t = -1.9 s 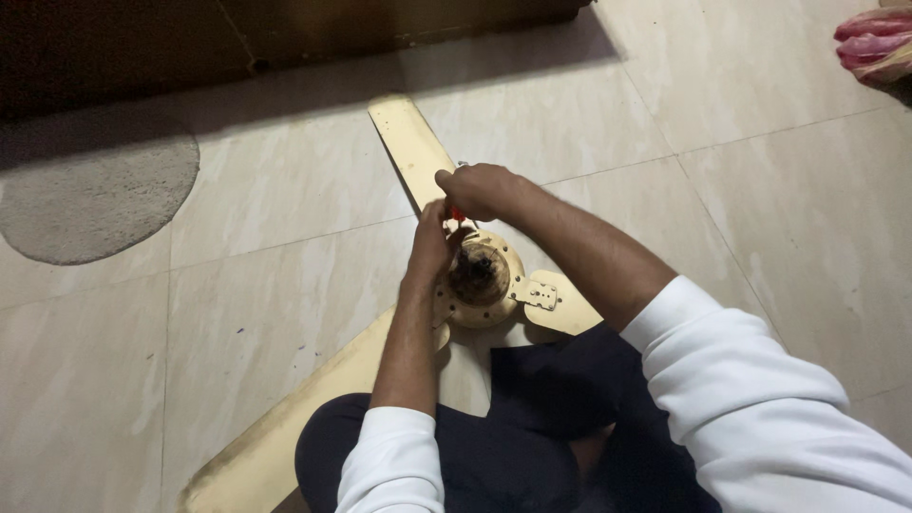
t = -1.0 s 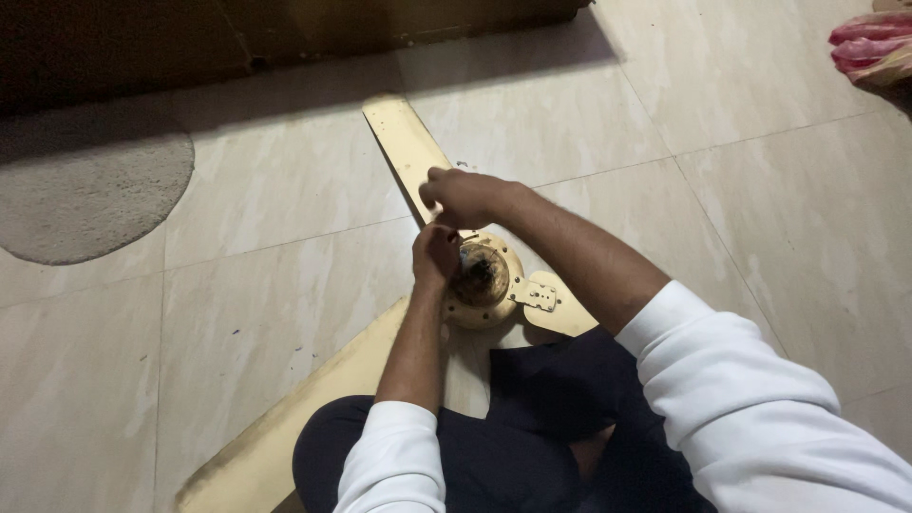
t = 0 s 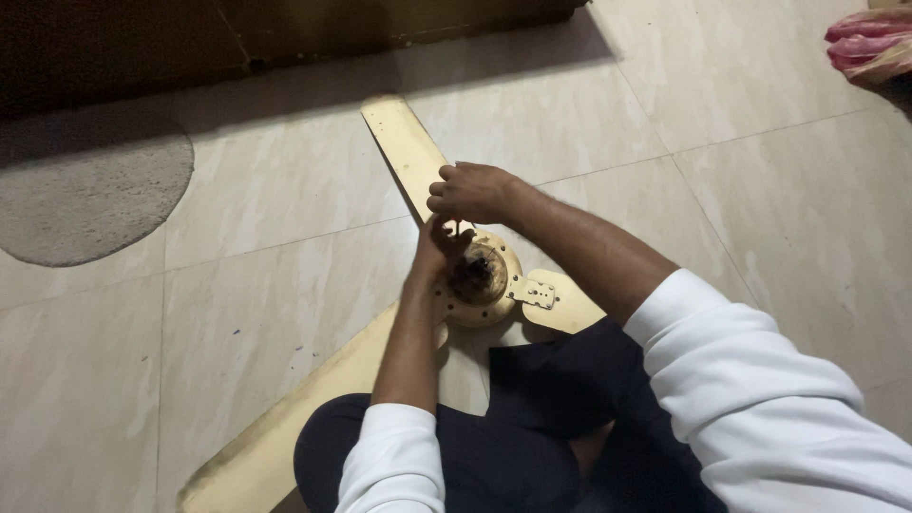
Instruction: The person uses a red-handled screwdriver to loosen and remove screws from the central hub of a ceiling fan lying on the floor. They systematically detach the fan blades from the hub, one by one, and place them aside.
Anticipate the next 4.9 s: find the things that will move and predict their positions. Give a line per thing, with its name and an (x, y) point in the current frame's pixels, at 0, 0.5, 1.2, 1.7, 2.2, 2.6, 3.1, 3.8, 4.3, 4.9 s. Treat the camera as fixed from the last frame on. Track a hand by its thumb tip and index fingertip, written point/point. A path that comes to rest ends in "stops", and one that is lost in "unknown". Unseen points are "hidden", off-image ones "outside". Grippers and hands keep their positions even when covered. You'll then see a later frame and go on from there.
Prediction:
red-handled screwdriver: (457, 225) (457, 226) (455, 227) (462, 224) (485, 208) (531, 232) (524, 225) (507, 226) (473, 211) (461, 222)
left hand: (467, 229)/(460, 215) (454, 227)/(460, 219) (457, 220)/(455, 209) (457, 237)/(459, 224) (459, 240)/(462, 234) (455, 242)/(457, 244) (459, 248)/(460, 238) (472, 238)/(474, 227) (467, 234)/(467, 230) (463, 237)/(462, 236)
right hand: (458, 218)/(445, 207) (442, 207)/(463, 203) (451, 221)/(447, 201) (461, 210)/(452, 200) (505, 199)/(487, 206) (554, 236)/(552, 228) (545, 232)/(545, 226) (529, 225)/(529, 217) (466, 195)/(479, 192) (464, 214)/(452, 207)

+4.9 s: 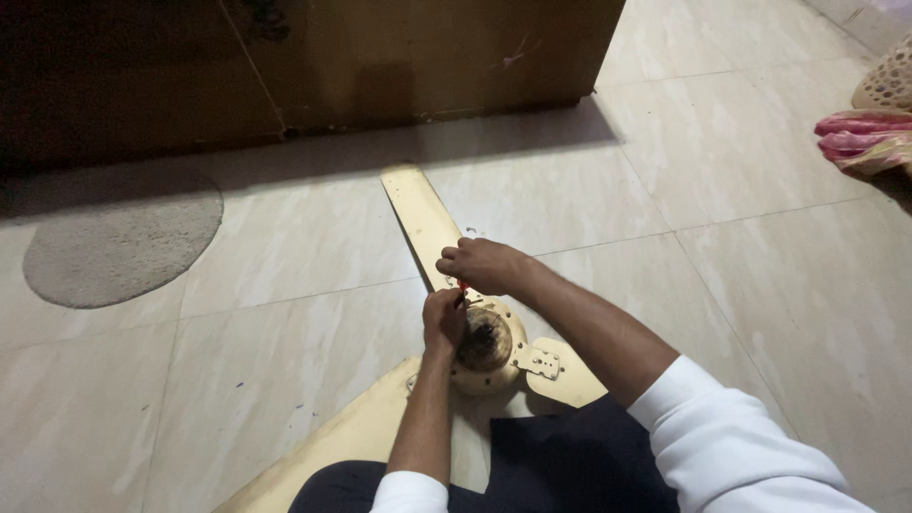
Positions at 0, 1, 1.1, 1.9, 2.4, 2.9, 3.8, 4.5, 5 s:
right hand: (467, 278)/(455, 271) (469, 278)/(465, 277) (464, 283)/(462, 283) (464, 283)/(460, 272) (460, 285)/(431, 259) (457, 283)/(454, 273) (449, 261)/(453, 232) (471, 270)/(460, 265) (441, 268)/(449, 254)

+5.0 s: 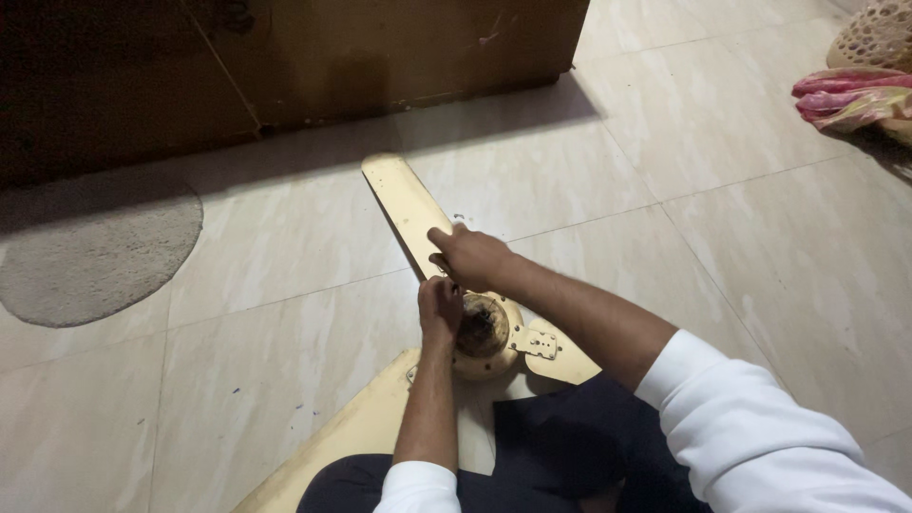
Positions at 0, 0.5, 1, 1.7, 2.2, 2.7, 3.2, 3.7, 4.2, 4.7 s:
right hand: (433, 258)/(439, 244) (458, 265)/(451, 260) (426, 264)/(436, 248) (466, 275)/(447, 270) (427, 262)/(423, 241) (439, 267)/(452, 254) (457, 269)/(446, 258) (430, 270)/(435, 253) (454, 280)/(436, 270) (444, 289)/(422, 257)

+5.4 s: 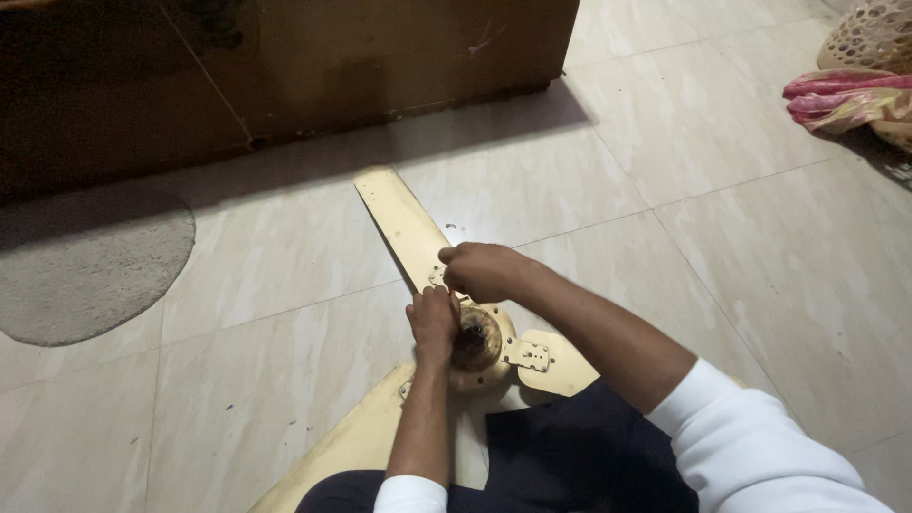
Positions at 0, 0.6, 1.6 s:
red-handled screwdriver: (452, 291) (500, 280) (532, 266)
left hand: (453, 294)/(444, 302) (458, 294)/(449, 293) (489, 314)/(488, 305)
right hand: (471, 285)/(464, 293) (529, 289)/(523, 288) (551, 284)/(548, 280)

